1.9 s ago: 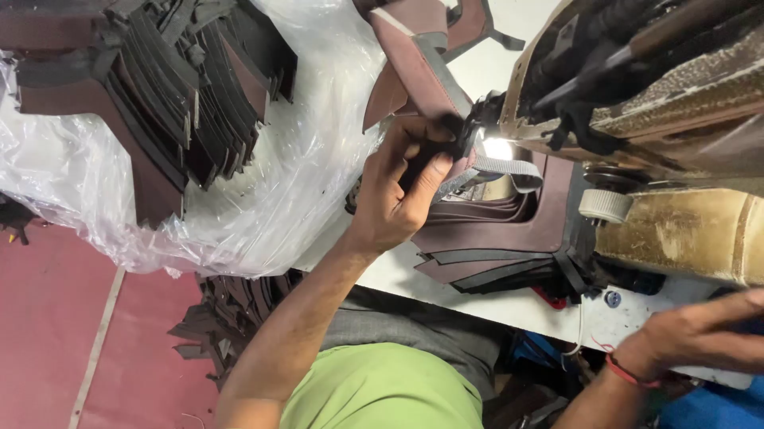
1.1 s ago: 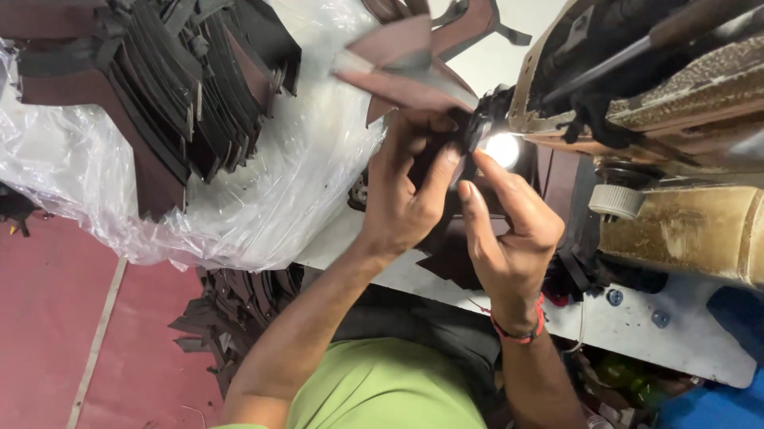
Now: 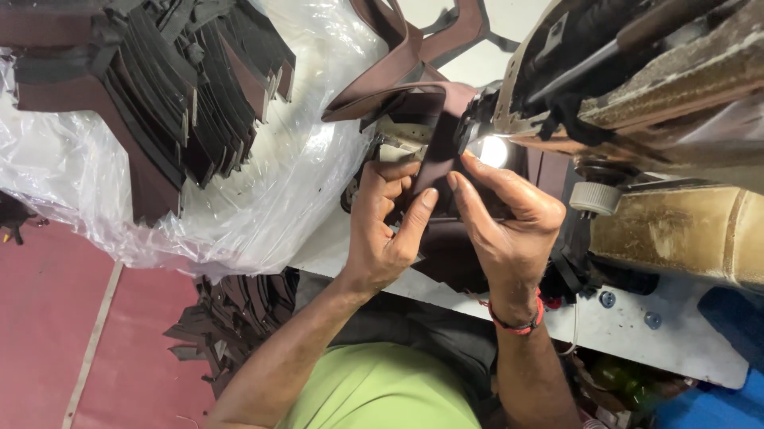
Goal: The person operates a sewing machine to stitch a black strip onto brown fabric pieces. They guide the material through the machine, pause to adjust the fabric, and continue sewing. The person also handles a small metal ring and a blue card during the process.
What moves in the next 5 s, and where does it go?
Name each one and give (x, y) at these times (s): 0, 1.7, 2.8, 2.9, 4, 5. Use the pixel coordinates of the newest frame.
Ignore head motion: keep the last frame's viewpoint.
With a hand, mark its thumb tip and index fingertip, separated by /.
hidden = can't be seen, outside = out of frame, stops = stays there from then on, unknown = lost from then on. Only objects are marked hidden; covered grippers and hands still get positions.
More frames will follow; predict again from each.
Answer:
brown fabric piece with black strip: (442, 110) (442, 89) stops
left hand: (430, 198)/(416, 168) (532, 417)/(525, 400) (408, 191)/(399, 193) (402, 151)/(398, 132) (388, 160)/(397, 138) (488, 363)/(522, 346)
right hand: (455, 179)/(469, 154) (464, 255)/(470, 226) (516, 257)/(526, 234) (516, 257)/(526, 235) (622, 294)/(632, 283) (661, 341)/(676, 335)

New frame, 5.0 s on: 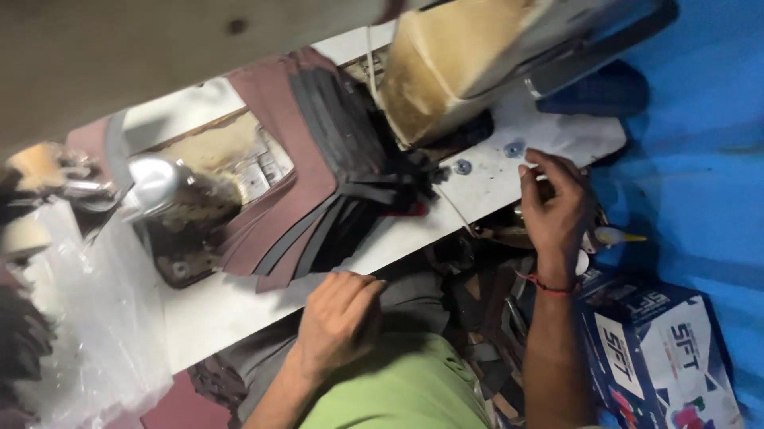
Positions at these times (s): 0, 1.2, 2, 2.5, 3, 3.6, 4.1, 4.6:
metal bobbin with black thread: hidden hidden hidden (633, 60) (515, 208) (459, 222) hidden hidden
empty metal bobbin: (513, 150) (513, 150) (513, 150) (513, 150) (513, 150) (524, 171) hidden hidden
left hand: (374, 312)/(379, 280) (398, 298)/(402, 274) (407, 290)/(411, 266) (409, 290)/(411, 264) (496, 222)/(496, 215) (463, 222)/(464, 217) (465, 230)/(474, 220) (470, 226)/(480, 214)
right hand: (526, 168)/(532, 153) (569, 68)/(568, 53) (574, 62)/(574, 48) (633, 62)/(637, 49) (541, 202)/(537, 188) (530, 177)/(530, 158) (566, 71)/(587, 46) (552, 77)/(559, 66)

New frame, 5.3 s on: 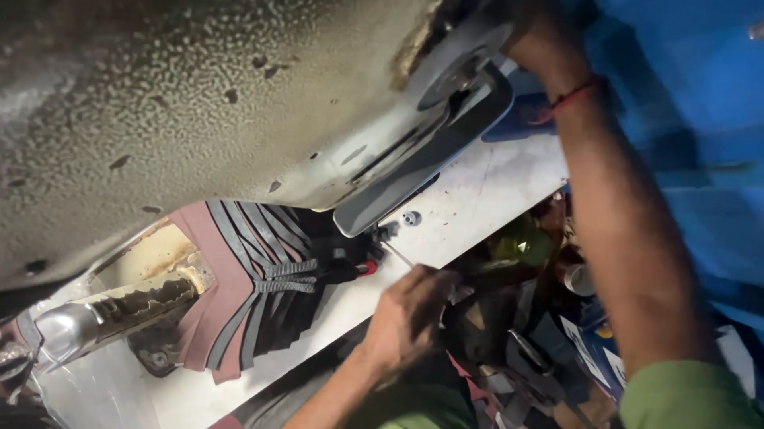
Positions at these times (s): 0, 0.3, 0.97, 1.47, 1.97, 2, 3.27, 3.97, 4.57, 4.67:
metal bobbin with black thread: hidden hidden hidden hidden hidden hidden (431, 387) (338, 419) outside outside
left hand: (435, 319)/(458, 279) (442, 278)/(459, 254) (452, 245)/(466, 225) (464, 319)/(496, 281) (455, 310)/(479, 277) (456, 310)/(479, 279) (422, 390)/(433, 380) (330, 391)/(340, 372) outside outside
right hand: (473, 33)/(474, 9) (491, 46)/(486, 23) (512, 50)/(512, 14) (480, 43)/(479, 23) (505, 18)/(484, 2) (504, 16)/outside (441, 102)/(423, 84) (445, 321)/(432, 276) outside/(272, 421) outside/(271, 423)

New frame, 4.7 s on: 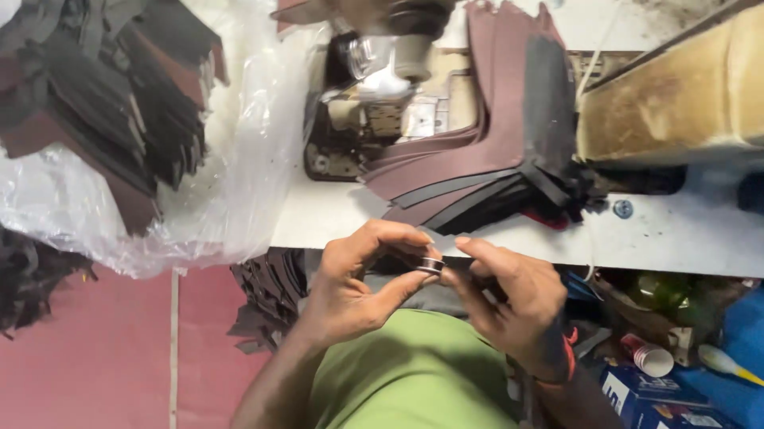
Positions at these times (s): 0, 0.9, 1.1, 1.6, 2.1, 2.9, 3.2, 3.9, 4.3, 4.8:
metal bobbin with black thread: (431, 265) hidden hidden hidden hidden (341, 307) (362, 306) (364, 283) (372, 296) (351, 266)
left hand: (423, 274)/(421, 242) (287, 290)/(283, 275) (284, 293)/(286, 280) (292, 286)/(283, 274) (294, 283)/(298, 264) (352, 316)/(323, 282) (356, 318)/(345, 289) (364, 293)/(356, 274) (369, 308)/(365, 290) (350, 279)/(346, 264)
right hand: (445, 271)/(464, 242) (561, 268)/(561, 265) (567, 261)/(569, 256) (527, 270)/(503, 250) (514, 266)/(497, 244) (364, 309)/(344, 294) (372, 315)/(357, 289) (385, 287)/(368, 277) (383, 261)/(369, 253) (372, 292)/(355, 281)

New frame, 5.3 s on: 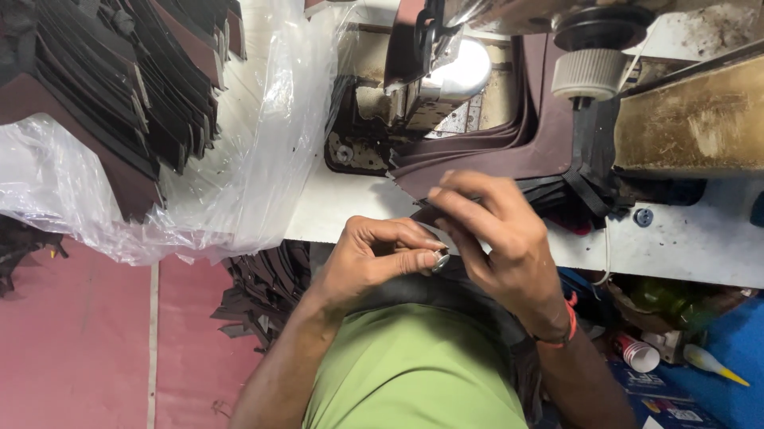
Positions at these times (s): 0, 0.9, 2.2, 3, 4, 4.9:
metal bobbin with black thread: (439, 257) (432, 249) (456, 242) (460, 230) (447, 242) (434, 260)
left hand: (429, 263)/(436, 251) (427, 261)/(432, 244) (437, 236)/(442, 216) (444, 236)/(444, 205) (437, 247)/(437, 234) (363, 213)/(365, 212)
right hand: (441, 224)/(437, 201) (444, 265)/(438, 237) (466, 239)/(464, 244) (473, 220)/(471, 225) (458, 238)/(462, 237) (441, 257)/(446, 253)

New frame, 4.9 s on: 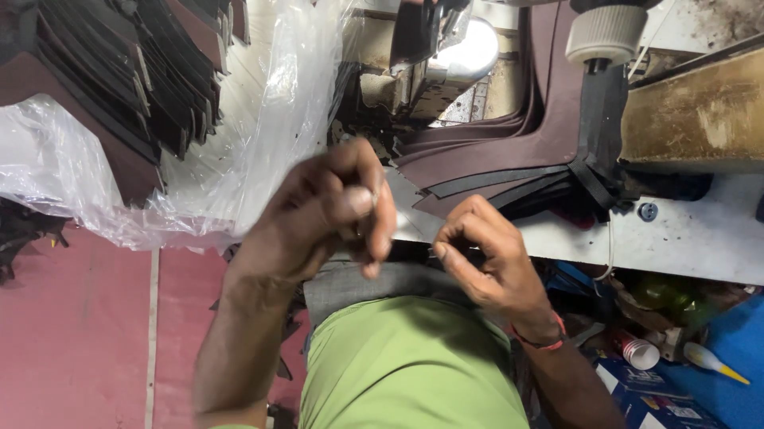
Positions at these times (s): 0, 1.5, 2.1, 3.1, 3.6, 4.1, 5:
metal bobbin with black thread: (434, 251) (422, 253) (410, 244) (408, 251) (394, 225) (326, 182) (322, 185)
red thread snips: (583, 220) (583, 220) (583, 220) (583, 220) (583, 220) (583, 220) (558, 245)
left hand: (364, 201)/(365, 200) (419, 261)/(425, 239) (406, 249)/(415, 230) (413, 254)/(418, 243) (394, 230)/(396, 217) (338, 183)/(335, 168) (330, 190)/(326, 172)
right hand: (441, 249)/(446, 245) (443, 247)/(410, 216) (498, 229)/(485, 254) (483, 242)/(489, 261) (463, 256)/(462, 256) (670, 236)/(670, 230) (550, 254)/(565, 229)

